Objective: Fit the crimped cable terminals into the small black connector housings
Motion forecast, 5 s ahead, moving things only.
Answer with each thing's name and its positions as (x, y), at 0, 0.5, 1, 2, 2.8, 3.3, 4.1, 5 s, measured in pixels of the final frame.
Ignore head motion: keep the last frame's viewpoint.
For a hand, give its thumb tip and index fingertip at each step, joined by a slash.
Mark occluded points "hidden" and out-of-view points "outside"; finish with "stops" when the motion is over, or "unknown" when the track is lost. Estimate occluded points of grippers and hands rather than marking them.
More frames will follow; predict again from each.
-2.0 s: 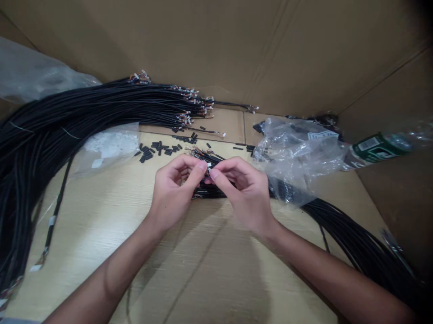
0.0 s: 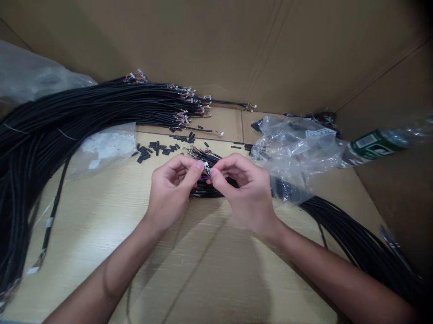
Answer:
black cable with colored wires and white connector: (206, 167) (207, 168) (207, 168) (209, 169) (204, 163) (207, 158) stops
left hand: (207, 163)/(202, 173) (206, 164)/(203, 174) (207, 164)/(203, 174) (209, 167)/(206, 174) (200, 158)/(200, 166) (200, 163)/(198, 164) (207, 166)/(203, 174) (203, 166)/(200, 163)
right hand: (211, 172)/(213, 175) (210, 173)/(213, 176) (210, 173)/(213, 176) (212, 174)/(214, 177) (206, 175)/(208, 170) (211, 167)/(214, 164) (213, 166)/(217, 163) (209, 169)/(213, 166)

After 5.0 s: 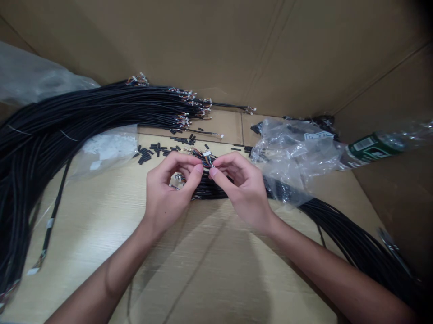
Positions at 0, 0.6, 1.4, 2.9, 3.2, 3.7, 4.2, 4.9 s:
black cable with colored wires and white connector: (208, 159) (209, 158) (206, 161) (206, 164) (208, 160) (208, 167) (204, 168) (203, 165)
left hand: (203, 168)/(201, 166) (202, 167)/(199, 160) (202, 165)/(198, 161) (203, 173)/(204, 161) (205, 167)/(205, 156) (205, 169)/(207, 166) (210, 173)/(205, 170) (207, 168)/(204, 163)
right hand: (210, 171)/(213, 168) (211, 169)/(216, 165) (209, 172)/(213, 170) (208, 176)/(209, 178) (217, 168)/(216, 172) (217, 183)/(214, 186) (214, 183)/(211, 191) (206, 176)/(209, 176)

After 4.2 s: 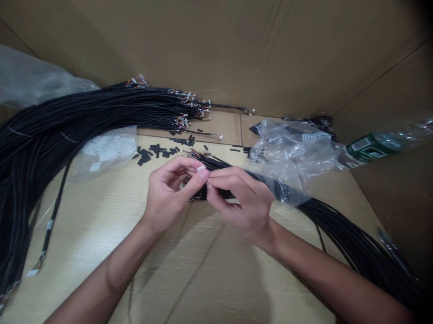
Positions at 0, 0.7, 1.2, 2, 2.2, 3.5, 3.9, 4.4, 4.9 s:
left hand: (208, 173)/(204, 171) (205, 169)/(203, 163) (207, 171)/(206, 163) (209, 172)/(206, 172) (208, 171)/(206, 172) (207, 171)/(204, 180) stops
right hand: (212, 184)/(209, 191) (204, 177)/(208, 176) (207, 174)/(210, 177) (203, 178)/(210, 180) (204, 177)/(210, 179) (211, 176)/(215, 181) stops

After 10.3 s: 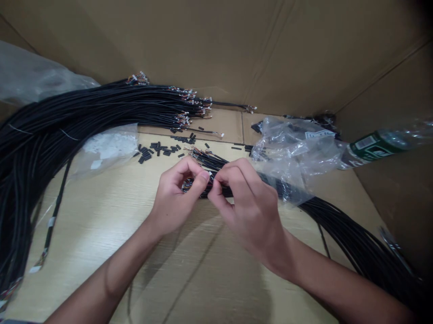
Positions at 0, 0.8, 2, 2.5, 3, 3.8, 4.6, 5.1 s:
black cable with colored wires and white connector: (210, 175) (210, 175) (208, 168) (204, 166) (207, 169) (209, 171) (212, 174) (212, 179)
left hand: (208, 172)/(203, 182) (209, 173)/(204, 183) (206, 168)/(204, 177) (204, 172)/(201, 176) (205, 166)/(204, 173) (207, 171)/(204, 179) (209, 174)/(205, 181) (211, 177)/(206, 184)
right hand: (221, 180)/(217, 187) (224, 179)/(219, 184) (219, 171)/(217, 177) (211, 181)/(209, 180) (213, 178)/(214, 183) (215, 180)/(217, 184) (220, 181)/(220, 186) (224, 182)/(223, 188)

